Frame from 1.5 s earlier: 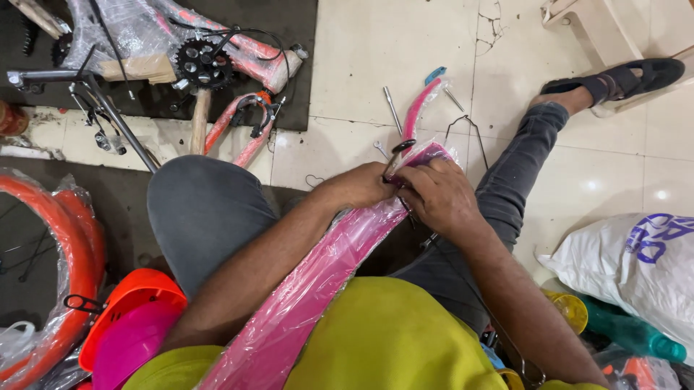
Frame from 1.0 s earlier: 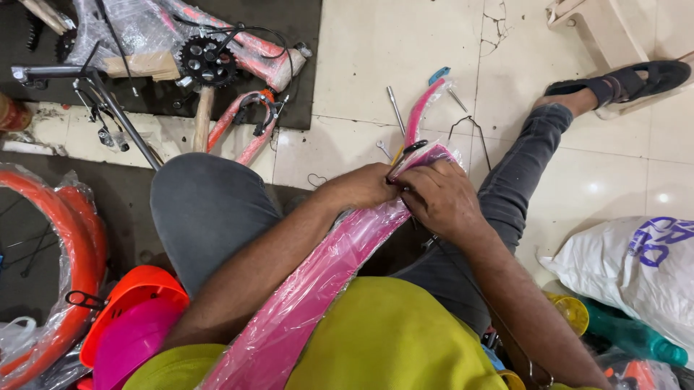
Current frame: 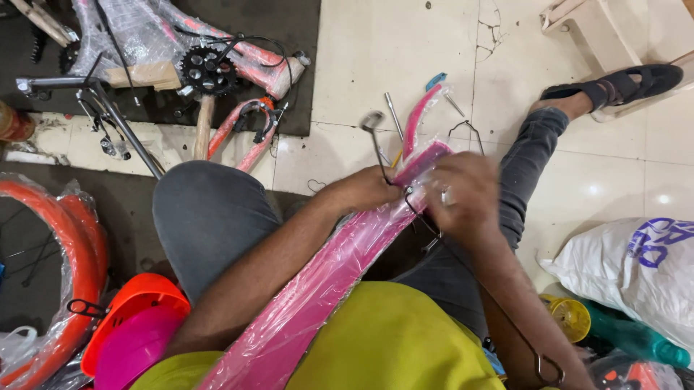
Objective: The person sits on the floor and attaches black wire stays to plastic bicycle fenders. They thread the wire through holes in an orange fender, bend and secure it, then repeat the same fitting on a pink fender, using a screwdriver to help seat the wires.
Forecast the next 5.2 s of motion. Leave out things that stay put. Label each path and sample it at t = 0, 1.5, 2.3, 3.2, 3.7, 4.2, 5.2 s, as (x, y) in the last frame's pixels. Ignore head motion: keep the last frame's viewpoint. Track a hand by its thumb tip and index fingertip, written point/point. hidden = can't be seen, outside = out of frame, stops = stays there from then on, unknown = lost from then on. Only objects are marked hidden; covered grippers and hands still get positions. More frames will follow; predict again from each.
pink plastic-wrapped fender: (323, 276) (367, 126) (378, 116) (373, 102) stops
black wire fender stay: (410, 199) (417, 89) (404, 83) (389, 66) (387, 62) (386, 73) (385, 72)
yellow screwdriver with green handle: hidden (375, 174) (375, 174) (384, 176) (410, 189) (428, 213) (422, 210)
left hand: (402, 195)/(406, 194) (404, 158)/(399, 120) (389, 134)/(379, 114) (382, 118)/(370, 106) (386, 116)/(367, 94) (387, 121)/(372, 104) (386, 119)/(372, 105)
right hand: (423, 188)/(427, 178) (403, 113)/(443, 103) (408, 104)/(409, 101) (369, 214)/(376, 200) (434, 233)/(434, 227) (455, 266)/(460, 245) (459, 268)/(451, 244)

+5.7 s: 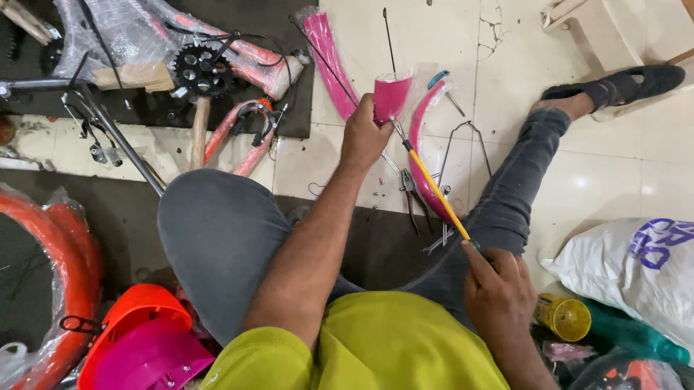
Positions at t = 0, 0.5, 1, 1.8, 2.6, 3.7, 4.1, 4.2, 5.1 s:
pink plastic-wrapped fender: (386, 103) (382, 104) (378, 100) (365, 98) stops
black wire fender stay: (394, 70) (392, 70) (391, 63) (386, 62) (384, 60) stops
yellow screwdriver with green handle: (447, 208) (448, 211) (439, 208) (435, 208) (432, 208) (428, 206) (426, 205) (426, 205) (420, 206)
left hand: (393, 119)/(380, 105) (391, 120)/(380, 105) (387, 115)/(381, 102) (379, 118)/(377, 108) (380, 116)/(377, 108) (379, 118)/(375, 107) stops
right hand: (472, 269)/(465, 245) (471, 274)/(466, 245) (459, 251)/(464, 238) (456, 243)/(459, 231) (452, 243)/(450, 232) (442, 254)/(449, 239) (449, 250)/(451, 236) (453, 248)/(448, 238) (445, 247)/(441, 242)

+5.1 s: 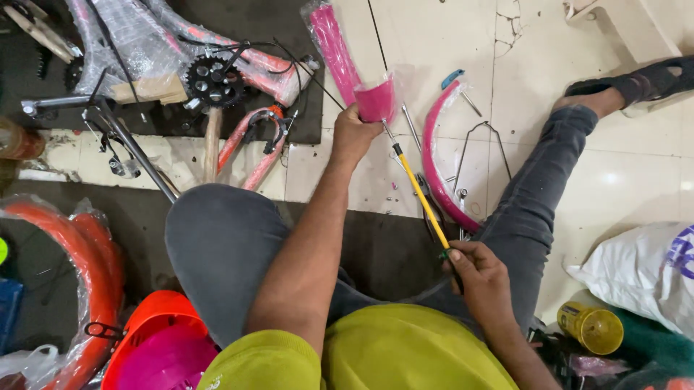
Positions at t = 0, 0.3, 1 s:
pink plastic-wrapped fender: (369, 103) (366, 96) (354, 82)
yellow screwdriver with green handle: (427, 211) (426, 211) (409, 214)
left hand: (381, 123)/(379, 111) (381, 117)/(377, 106) (337, 49)/(343, 60)
right hand: (454, 253)/(450, 247) (457, 245)/(447, 243) (416, 247)/(422, 233)

